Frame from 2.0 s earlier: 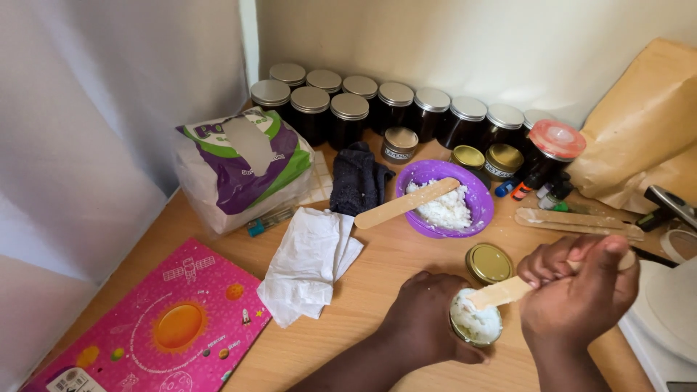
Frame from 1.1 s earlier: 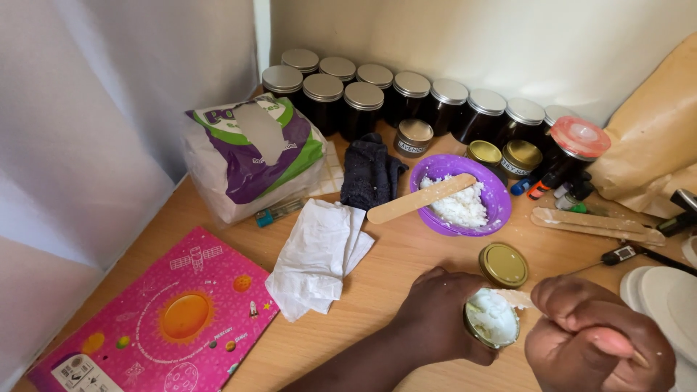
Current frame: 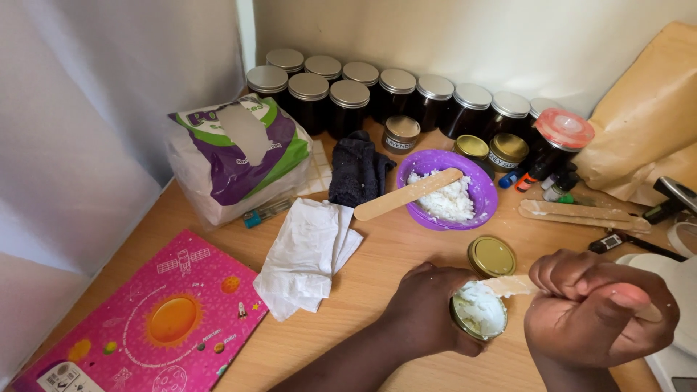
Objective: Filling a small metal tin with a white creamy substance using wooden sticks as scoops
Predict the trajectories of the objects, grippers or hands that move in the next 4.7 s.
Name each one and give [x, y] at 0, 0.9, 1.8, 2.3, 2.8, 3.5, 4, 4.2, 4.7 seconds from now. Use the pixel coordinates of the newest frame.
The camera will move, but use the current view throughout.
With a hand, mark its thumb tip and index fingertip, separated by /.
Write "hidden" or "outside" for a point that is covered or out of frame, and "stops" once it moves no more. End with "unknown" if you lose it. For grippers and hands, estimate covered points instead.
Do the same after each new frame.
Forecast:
wooden stick with cream-coated tip: [561, 294] [542, 277] [525, 303] [531, 289] [540, 284] [534, 304] [546, 278] [561, 284] [563, 299]
left hand: [482, 345]/[488, 286] [479, 346]/[487, 288] [476, 348]/[486, 293] [476, 350]/[486, 289] [472, 345]/[468, 272] [474, 349]/[480, 284] [476, 345]/[476, 272] [467, 344]/[471, 275] [475, 350]/[485, 282]
right hand: [629, 288]/[596, 302] [604, 246]/[560, 270] [556, 308]/[538, 306] [561, 279]/[541, 288] [609, 262]/[564, 277] [576, 317]/[549, 311] [646, 241]/[594, 269] [636, 265]/[628, 282] [632, 311]/[589, 307]

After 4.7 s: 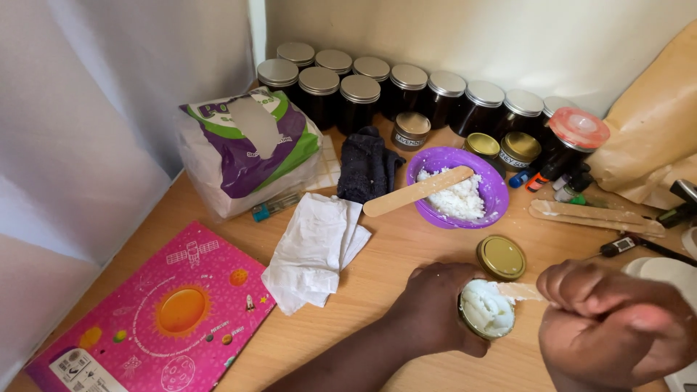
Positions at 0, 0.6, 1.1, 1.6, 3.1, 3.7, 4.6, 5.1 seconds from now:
wooden stick with cream-coated tip: [577, 302] [546, 305] [537, 298] [550, 287] [541, 285] [564, 303] [540, 305] [545, 303]
left hand: [483, 350]/[494, 282] [480, 350]/[487, 281] [479, 349]/[493, 290] [473, 346]/[481, 252] [484, 347]/[495, 290] stops
right hand: [651, 316]/[604, 311] [600, 337]/[566, 319] [580, 312]/[557, 309] [624, 268]/[575, 286] [590, 271]/[579, 281] [638, 306]/[595, 309] [567, 315]/[550, 313] [582, 308]/[556, 307]

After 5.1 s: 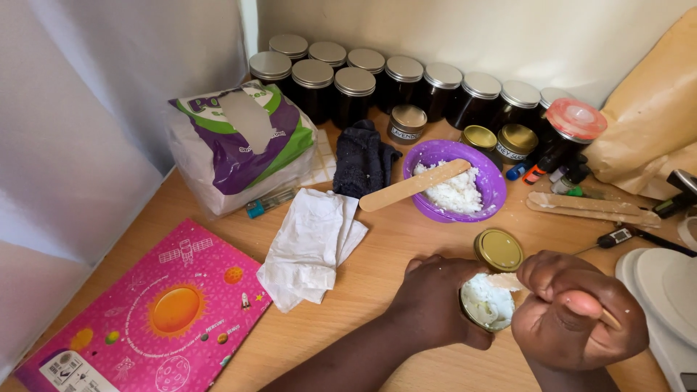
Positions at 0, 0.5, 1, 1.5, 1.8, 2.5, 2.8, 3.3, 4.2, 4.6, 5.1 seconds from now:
wooden stick with cream-coated tip: [547, 296] [539, 293] [535, 286] [556, 267] [584, 271] [534, 310] [516, 286] [573, 276] [544, 305] [542, 273] [575, 276]
left hand: [484, 341]/[497, 284] [483, 341]/[496, 284] [482, 344]/[494, 278] [486, 343]/[494, 278] [487, 346]/[478, 258] [483, 342]/[490, 285] [483, 340]/[483, 296] [492, 358]/[473, 257] [482, 340]/[492, 275] [482, 346]/[491, 279] [470, 340]/[480, 237]
right hand: [584, 301]/[557, 300] [568, 293]/[550, 297] [553, 277]/[538, 286] [634, 223]/[587, 248] outside/[654, 256] [541, 328]/[537, 325] [541, 285]/[534, 298] outside/[632, 269] [568, 317]/[550, 316] [579, 254]/[574, 262] outside/[639, 271]

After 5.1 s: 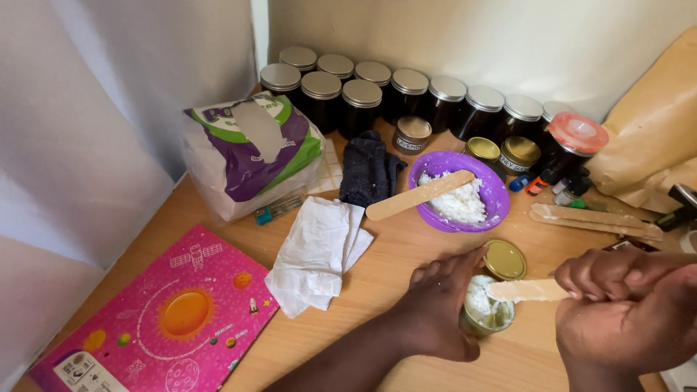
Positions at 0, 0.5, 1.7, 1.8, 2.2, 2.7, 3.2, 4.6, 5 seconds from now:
small open gold tin of white cream: [487, 306] [486, 306] [484, 169] [489, 171] [489, 162] [493, 162] [497, 164] [478, 300] [478, 300]
wooden stick with cream-coated tip: [577, 287] [541, 308] [578, 209] [583, 208] [579, 223] [590, 224] [578, 225] [474, 236] [477, 223]
left hand: [474, 349]/[483, 247] [485, 341]/[496, 287] [447, 172]/[502, 152] [442, 169]/[505, 153] [460, 163]/[520, 158] [483, 166]/[526, 162] [485, 172]/[524, 172] [375, 192]/[398, 202] [366, 192]/[384, 199]
right hand: outside/[639, 284] [570, 329]/[549, 323] [613, 225]/[599, 218] [614, 226]/[600, 218] [594, 239]/[593, 234] [614, 233]/[612, 231] [596, 228]/[589, 228] [469, 261]/[451, 235] [478, 251]/[462, 232]

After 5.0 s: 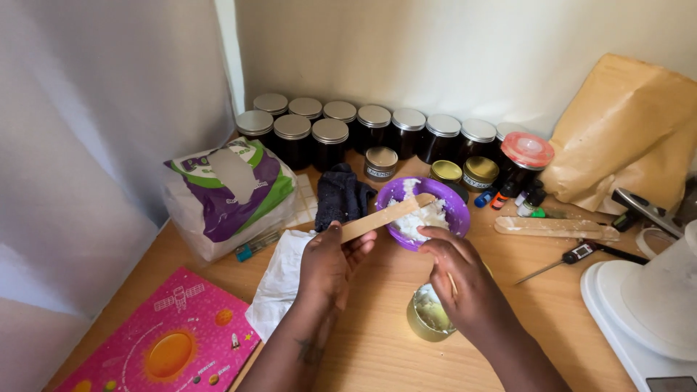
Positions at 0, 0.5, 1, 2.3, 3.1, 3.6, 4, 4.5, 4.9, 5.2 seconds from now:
wooden stick with cream-coated tip: [432, 242] [478, 217] [488, 224] [514, 230] [457, 237] [500, 215] [495, 220] [529, 225] [520, 226] [522, 223]
wide wooden stick: [381, 219] [398, 221] [396, 221] [383, 212] [370, 222] [381, 217] [414, 230] [388, 218] stops
left hand: [334, 221]/[353, 226] [366, 222]/[389, 239] [357, 229]/[377, 226] [342, 223]/[359, 218] [359, 228]/[365, 219] [362, 230]/[370, 221] [393, 260]/[407, 241] [370, 222]/[371, 207] [360, 222]/[367, 219] [368, 222]/[379, 228]
right hand: [437, 267]/[420, 251] [495, 226]/[493, 225] [511, 224]/[502, 230] [543, 231]/[545, 233] [471, 252]/[453, 246] [527, 222]/[517, 217] [526, 221]/[522, 225] [574, 221]/[569, 225] [569, 224]/[570, 224] [572, 223]/[576, 226]

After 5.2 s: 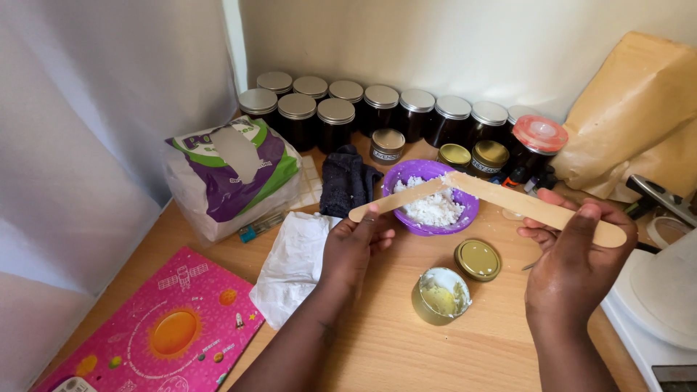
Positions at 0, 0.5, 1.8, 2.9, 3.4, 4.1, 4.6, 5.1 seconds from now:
small open gold tin of white cream: [440, 296] [443, 293] [456, 300] [454, 303] [452, 304] [449, 300] [446, 300] [454, 302]
wooden stick with cream-coated tip: [536, 208] [567, 242] [511, 290] [493, 304] [471, 305] [507, 289] [468, 337] [498, 278]
left hand: [374, 205]/[385, 212] [454, 335]/[421, 262] [461, 339]/[454, 278] [456, 339]/[454, 297] [450, 342]/[459, 289] [444, 342]/[439, 242] [452, 339]/[457, 284] [456, 337]/[458, 280]
right hand: [590, 209]/[594, 212] [684, 228]/[659, 234] [573, 282]/[536, 296] [514, 314]/[502, 317] [480, 335]/[476, 318] [590, 277]/[541, 294] [449, 346]/[455, 327] [567, 251]/[525, 272]

